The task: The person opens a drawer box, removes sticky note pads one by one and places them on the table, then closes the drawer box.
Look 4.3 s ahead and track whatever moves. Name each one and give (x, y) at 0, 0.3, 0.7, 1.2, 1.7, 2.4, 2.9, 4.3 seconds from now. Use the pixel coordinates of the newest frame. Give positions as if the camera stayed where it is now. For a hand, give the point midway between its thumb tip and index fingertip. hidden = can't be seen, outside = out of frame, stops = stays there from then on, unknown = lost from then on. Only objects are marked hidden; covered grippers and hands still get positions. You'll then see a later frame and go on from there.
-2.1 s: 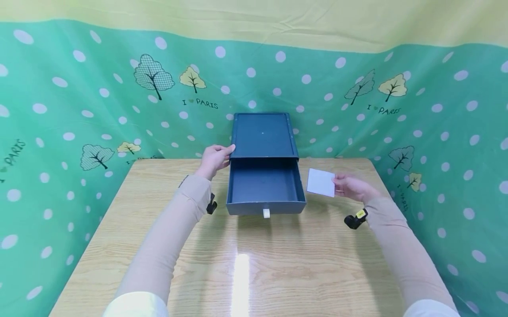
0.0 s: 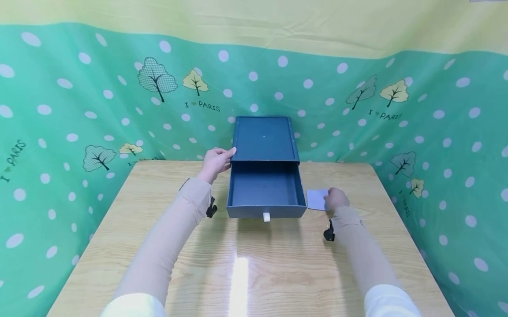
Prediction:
right hand: (326, 196) (326, 196) (326, 196) (327, 198) (328, 198) (331, 194) (328, 185) (306, 159)

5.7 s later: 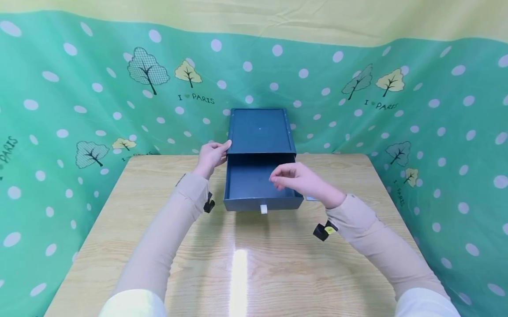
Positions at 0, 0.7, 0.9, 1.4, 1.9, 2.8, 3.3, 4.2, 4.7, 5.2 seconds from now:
right hand: (269, 181) (263, 205) (266, 211) (263, 219) (263, 218) (262, 217) (262, 215) (262, 213) (261, 210) (262, 204)

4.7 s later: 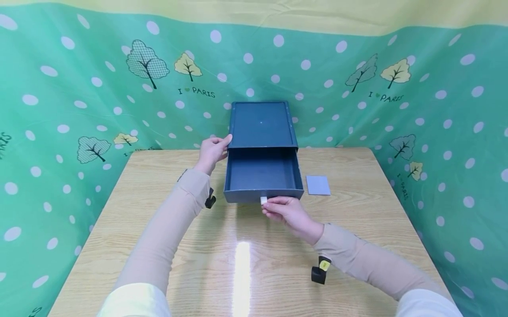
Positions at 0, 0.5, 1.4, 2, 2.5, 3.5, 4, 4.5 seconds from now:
dark blue drawer with white pull tab: (264, 176) (263, 174) (262, 170) (262, 168) (262, 167) (262, 165) stops
right hand: (262, 205) (263, 199) (261, 191) (261, 187) (260, 185) (261, 180) (260, 177) (260, 175)

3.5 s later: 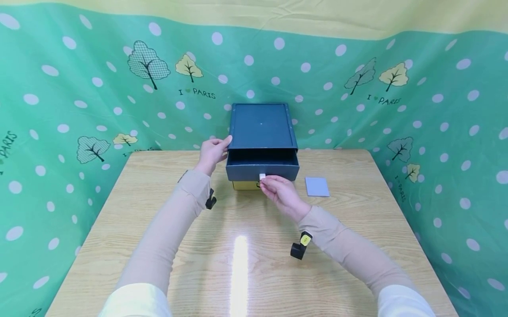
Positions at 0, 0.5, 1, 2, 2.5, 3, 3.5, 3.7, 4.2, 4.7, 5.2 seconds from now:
right hand: (261, 181) (260, 178) (260, 175) (261, 171) (260, 169) (259, 166) stops

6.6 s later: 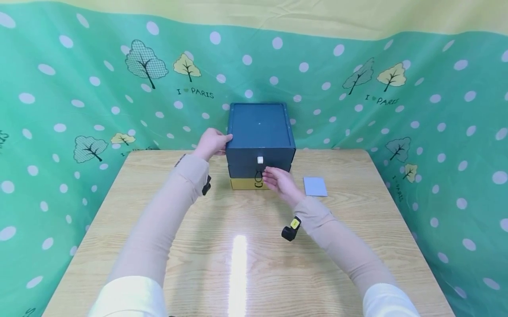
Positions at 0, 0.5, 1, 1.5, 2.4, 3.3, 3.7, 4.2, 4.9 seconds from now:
right hand: (263, 170) (264, 174) (258, 178) (258, 177) (258, 177) (258, 178) stops

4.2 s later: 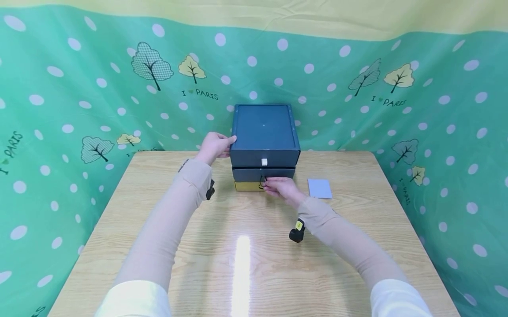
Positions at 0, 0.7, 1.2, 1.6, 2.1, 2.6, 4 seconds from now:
right hand: (263, 182) (263, 183) (264, 185) (264, 187) (264, 190) (265, 191) (265, 197)

